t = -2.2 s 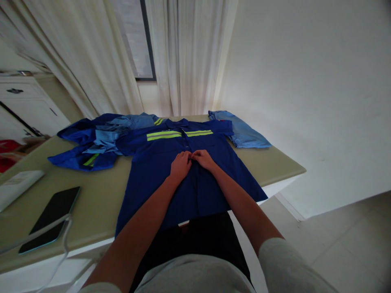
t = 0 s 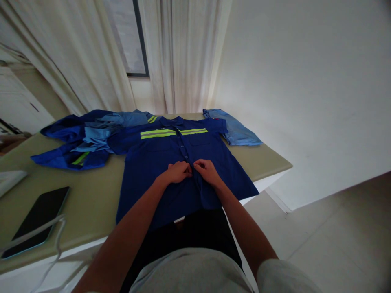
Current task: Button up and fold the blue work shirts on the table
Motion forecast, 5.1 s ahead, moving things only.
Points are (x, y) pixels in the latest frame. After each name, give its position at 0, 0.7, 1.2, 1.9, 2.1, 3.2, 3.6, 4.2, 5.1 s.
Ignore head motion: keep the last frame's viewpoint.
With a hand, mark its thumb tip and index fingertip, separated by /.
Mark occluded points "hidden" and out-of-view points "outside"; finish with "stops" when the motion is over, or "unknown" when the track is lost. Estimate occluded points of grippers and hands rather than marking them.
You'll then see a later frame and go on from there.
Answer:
right hand: (194, 165)/(193, 168) (192, 176)/(191, 176) (195, 176)/(194, 177) (194, 177)/(194, 177) (197, 174)/(195, 176) (196, 175)/(198, 176) (194, 175)/(195, 177) (194, 177)/(195, 179) (192, 180)/(193, 179)

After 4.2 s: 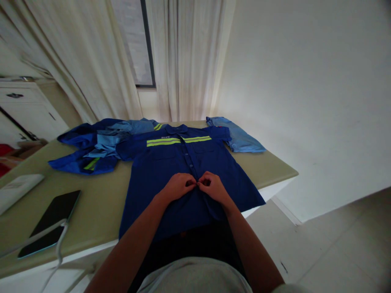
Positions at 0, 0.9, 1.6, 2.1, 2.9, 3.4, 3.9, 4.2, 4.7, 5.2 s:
left hand: (194, 185)/(195, 185) (193, 184)/(194, 184) (194, 186)/(194, 183) (195, 187)/(193, 185) (196, 185)/(193, 187) (196, 182)/(193, 186) (192, 173)/(190, 175) (189, 175)/(189, 173) (187, 145)/(182, 140) (182, 148)/(180, 143)
right hand: (198, 183)/(199, 184) (196, 186)/(197, 185) (197, 181)/(197, 183) (196, 181)/(196, 183) (198, 181)/(197, 183) (199, 179)/(198, 178) (191, 211)/(187, 189) (199, 217)/(189, 199) (194, 220)/(185, 207) (182, 162)/(185, 156)

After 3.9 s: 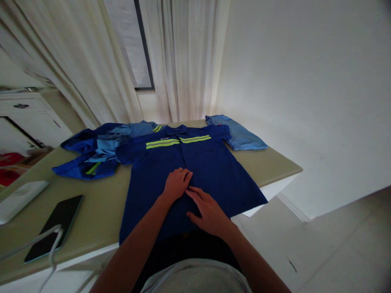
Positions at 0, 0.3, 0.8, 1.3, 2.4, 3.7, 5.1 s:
left hand: (191, 173)/(190, 176) (189, 176)/(188, 174) (187, 145)/(181, 141) (182, 148)/(180, 144) unknown
right hand: (191, 212)/(186, 190) (199, 218)/(188, 200) (194, 221)/(186, 208) (181, 163)/(185, 157) (183, 160)/(185, 150) (228, 139)/(235, 138) (212, 149)/(206, 150)

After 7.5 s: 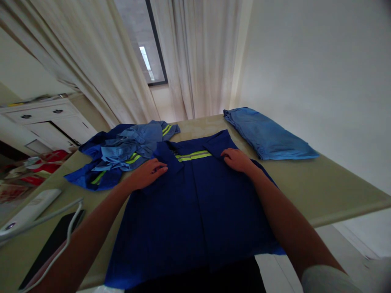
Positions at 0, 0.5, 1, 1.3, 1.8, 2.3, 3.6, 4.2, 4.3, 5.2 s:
dark blue work shirt with yellow stripes: (195, 199) (194, 200) (199, 194) (189, 194) (193, 195) (197, 197) (199, 199) (197, 198) stops
left hand: (165, 168)/(167, 166) (155, 145)/(151, 142) (155, 139)/(155, 140) (158, 140)/(157, 141) (155, 145)/(157, 142) (156, 142)/(157, 146) (158, 182)/(157, 158) (137, 178)/(139, 173) (137, 180)/(141, 176) (151, 174)/(150, 178)
right hand: (225, 157)/(220, 156) (221, 157)/(219, 155) (184, 156)/(186, 154) (167, 155)/(173, 153) (170, 153)/(173, 153) (181, 154)/(179, 150) (183, 150)/(181, 148) (179, 153)/(176, 151) (178, 153)/(176, 151) (178, 151)/(176, 145)

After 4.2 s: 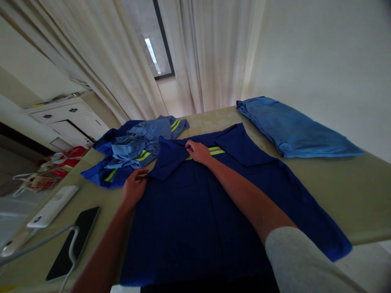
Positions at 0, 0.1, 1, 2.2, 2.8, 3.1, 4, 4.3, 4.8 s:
dark blue work shirt with yellow stripes: (209, 197) (209, 197) (208, 197) (209, 218) (212, 207) (213, 212) (210, 217) (212, 216) (209, 231)
left hand: (148, 176)/(149, 170) (147, 178)/(151, 173) (161, 172)/(160, 176) (143, 248)/(150, 245) outside/(148, 278) outside/(162, 291) outside outside (80, 266)/(98, 260)
right hand: (188, 150)/(186, 147) (188, 149)/(186, 147) (187, 147)/(186, 141) (294, 202)/(293, 187) (323, 269)/(315, 249) (304, 271)/(316, 268) (313, 248)/(317, 247) (332, 268)/(327, 260) outside/(389, 244)

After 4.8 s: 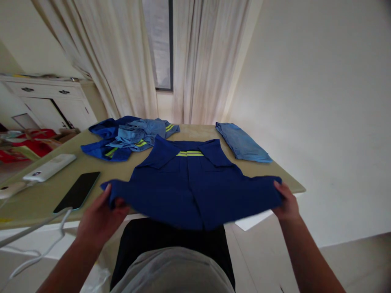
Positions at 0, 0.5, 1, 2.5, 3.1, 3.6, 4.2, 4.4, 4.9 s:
dark blue work shirt with yellow stripes: (189, 181) (188, 159) (185, 180) (196, 189) (247, 147) stops
light blue work shirt with yellow stripes: (139, 134) (139, 134) (139, 134) (139, 134) (139, 134) (143, 133) (170, 144) (175, 153) (175, 171)
left hand: (113, 184)/(119, 188) (146, 160)/(140, 157) (122, 186)/(118, 189) (177, 155)/(177, 155) (225, 155)/(227, 159) (161, 145)/(159, 142) (196, 179)/(201, 171) (175, 161)/(176, 155) (165, 168)/(169, 169)
right hand: (272, 189)/(265, 190) (233, 157)/(237, 157) (243, 184)/(243, 178) (240, 174)/(238, 172) (212, 124)/(211, 120) (200, 152)/(198, 148) (206, 145)/(202, 147) (200, 157)/(199, 151) (189, 180)/(186, 175)

